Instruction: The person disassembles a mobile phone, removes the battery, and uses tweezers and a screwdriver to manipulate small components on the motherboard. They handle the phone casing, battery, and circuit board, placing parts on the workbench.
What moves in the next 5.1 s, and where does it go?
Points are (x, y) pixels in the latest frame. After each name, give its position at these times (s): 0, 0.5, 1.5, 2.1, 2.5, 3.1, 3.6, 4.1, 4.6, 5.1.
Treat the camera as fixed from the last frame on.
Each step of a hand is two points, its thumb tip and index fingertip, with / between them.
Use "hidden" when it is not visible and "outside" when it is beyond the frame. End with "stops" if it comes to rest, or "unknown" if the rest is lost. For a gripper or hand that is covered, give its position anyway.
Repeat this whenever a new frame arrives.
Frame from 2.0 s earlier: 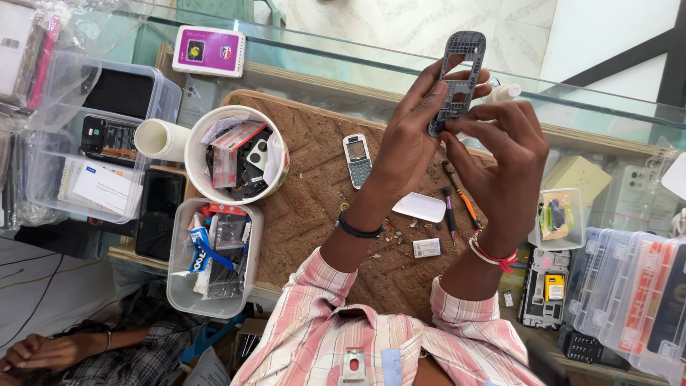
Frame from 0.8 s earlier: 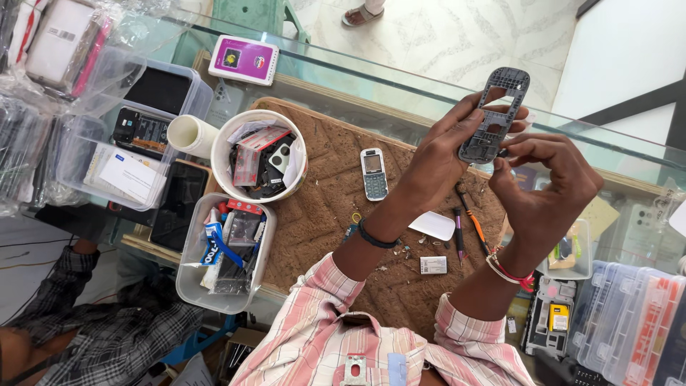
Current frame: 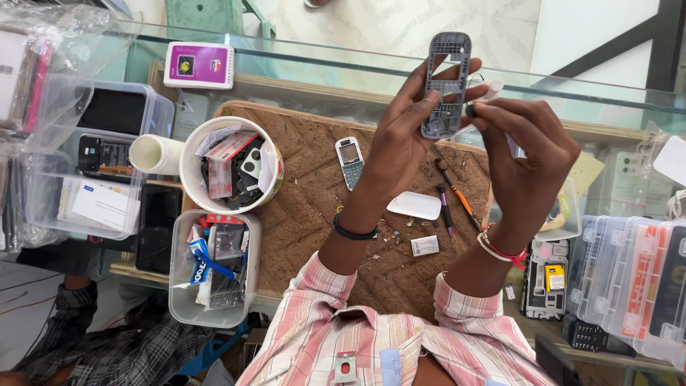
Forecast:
grey phone inner frame: (445, 86) (445, 81) (455, 88) (470, 90) (476, 94) (487, 97) (514, 75) (517, 72) (500, 73) (487, 75)
small black round speaker: (471, 109) (439, 125) (444, 133) (457, 136) (458, 140) (472, 129) (484, 119) (496, 120) (496, 121) (489, 122)
left hand: (432, 92)/(448, 50) (433, 92)/(449, 46) (440, 100)/(460, 56) (446, 104)/(471, 61) (452, 109)/(479, 64) (458, 115)/(484, 75) (474, 130)/(478, 77) (484, 124)/(486, 82) (489, 122)/(489, 91) (481, 124)/(488, 89)
right hand: (476, 116)/(485, 105) (450, 134)/(448, 121) (453, 141)/(463, 124) (468, 141)/(476, 129) (468, 146)/(479, 130) (472, 148)/(507, 129) (489, 126)/(507, 100) (507, 129)/(522, 99) (510, 129)/(523, 98) (505, 127)/(514, 102)

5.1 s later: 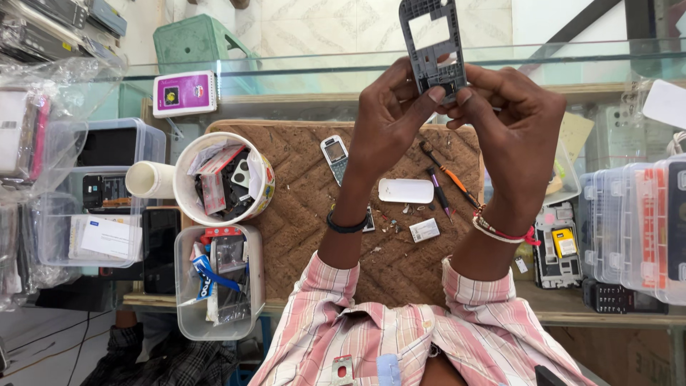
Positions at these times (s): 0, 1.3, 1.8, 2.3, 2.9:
grey phone inner frame: (434, 45) (436, 64) (432, 67) (428, 71) (422, 75)
small black round speaker: (446, 89) (457, 99) stops
left hand: (439, 94)/(440, 60) (450, 112)/(441, 50) (456, 109)/(448, 51) (452, 108)/(439, 39) (457, 115)/(427, 31)
right hand: (461, 90)/(464, 65) (473, 94)/(472, 73) (476, 98)/(478, 79) (476, 96)/(474, 82) (470, 95)/(471, 82)

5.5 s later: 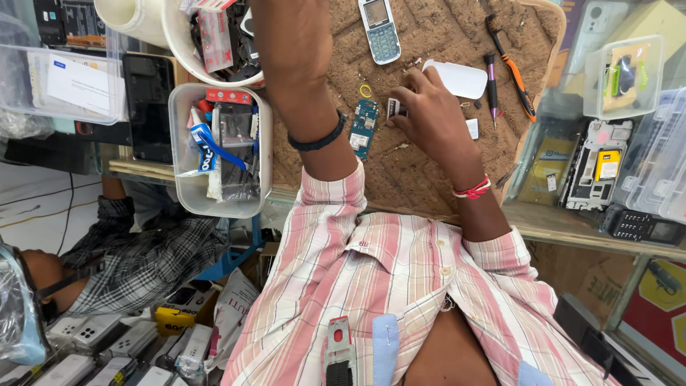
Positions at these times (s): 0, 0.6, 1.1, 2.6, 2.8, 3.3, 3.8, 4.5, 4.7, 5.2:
grey phone inner frame: hidden outside outside (448, 147) stops
black and silver phone battery: (396, 108) (521, 90) (574, 110) (451, 155) (445, 146) (476, 116) (544, 170) (584, 200) stops
metal tweezers: hidden hidden hidden hidden hidden hidden (536, 190) (577, 228) (577, 228) (583, 231)
right hand: (392, 123)/(391, 95) (500, 84)/(497, 79) (524, 103)/(525, 92) (450, 154)/(453, 143) (508, 159)/(512, 149) (530, 191)/(541, 188) (521, 182)/(529, 176) (557, 212)/(564, 206) (556, 212)/(566, 208) (561, 216)/(571, 209)

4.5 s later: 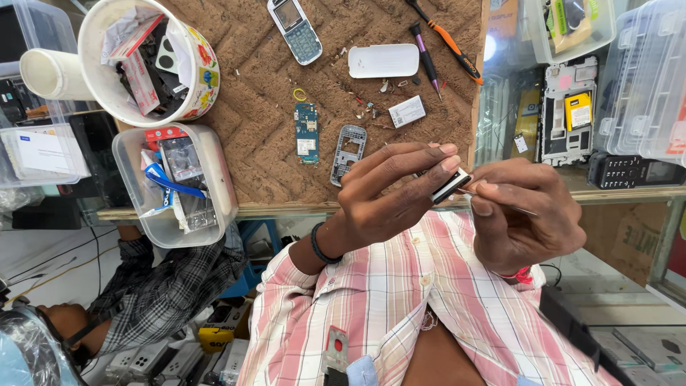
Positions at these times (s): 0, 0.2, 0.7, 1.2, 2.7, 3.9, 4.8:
right hand: (480, 190)/(487, 183) (479, 191)/(490, 184) (483, 194)/(494, 185) (477, 195)/(493, 189) (475, 198)/(490, 191) (472, 198)/(487, 190) (470, 206)/(486, 198)

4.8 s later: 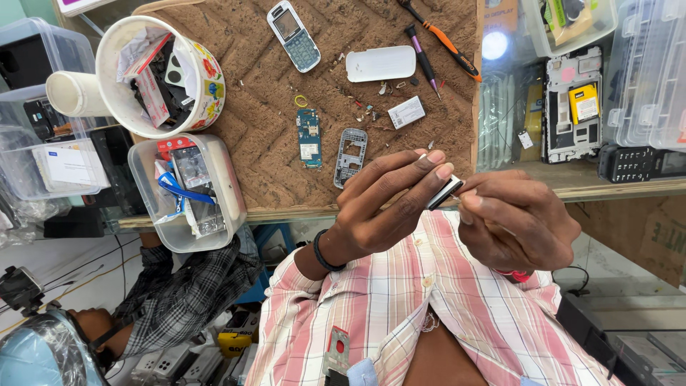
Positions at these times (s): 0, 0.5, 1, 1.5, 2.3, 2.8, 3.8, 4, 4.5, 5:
black and silver phone battery: (444, 193) (449, 207) (418, 206) (433, 223) (407, 224) (408, 232) (415, 229) (411, 220) (407, 218) (405, 215)
metal tweezers: hidden hidden hidden hidden hidden hidden hidden (459, 253) (451, 232) (448, 229)
left hand: (435, 182)/(445, 167) (435, 193)/(451, 185) (412, 215)/(431, 195) (436, 233)/(441, 211) (407, 183)/(421, 206) (416, 195)/(419, 204) (430, 197)/(430, 209) (413, 181)/(423, 218) (382, 166)/(412, 217) (381, 167)/(398, 200)
right hand: (463, 203)/(477, 195) (489, 220)/(509, 210) (452, 220)/(467, 210) (466, 239)/(481, 221) (435, 231)/(448, 223) (434, 237)/(448, 230) (440, 236)/(445, 232) (432, 233)/(433, 229) (427, 223)/(437, 211) (419, 217)/(432, 208)

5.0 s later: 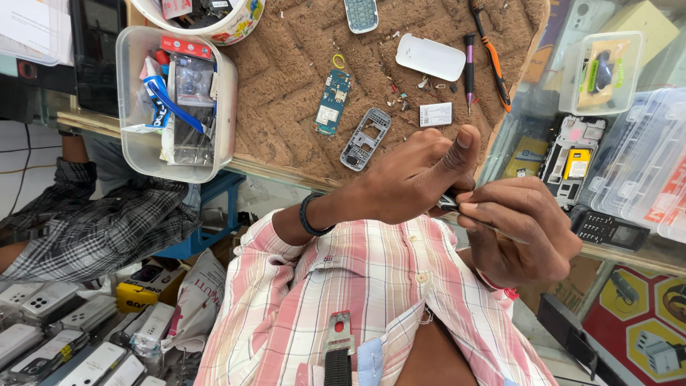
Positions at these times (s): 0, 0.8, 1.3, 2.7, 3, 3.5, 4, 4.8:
black and silver phone battery: (448, 199) (481, 168) (473, 184) (466, 196) stops
metal tweezers: (488, 225) (538, 211) hidden (519, 245) (527, 244) (521, 246) (521, 241) (541, 226)
left hand: (465, 140)/(429, 185) (476, 164)/(475, 186) (469, 170)/(474, 191) (465, 181)/(471, 200) (466, 185)/(471, 203) (469, 183)/(469, 204) (468, 181)/(471, 201) (468, 182)/(476, 201)
right hand: (458, 206)/(478, 200) (502, 168)/(524, 171) (506, 192)/(526, 186) (485, 212)/(514, 206) (486, 216)/(517, 208) (484, 211)/(514, 208) (487, 211)/(515, 205) (506, 217)/(524, 199)

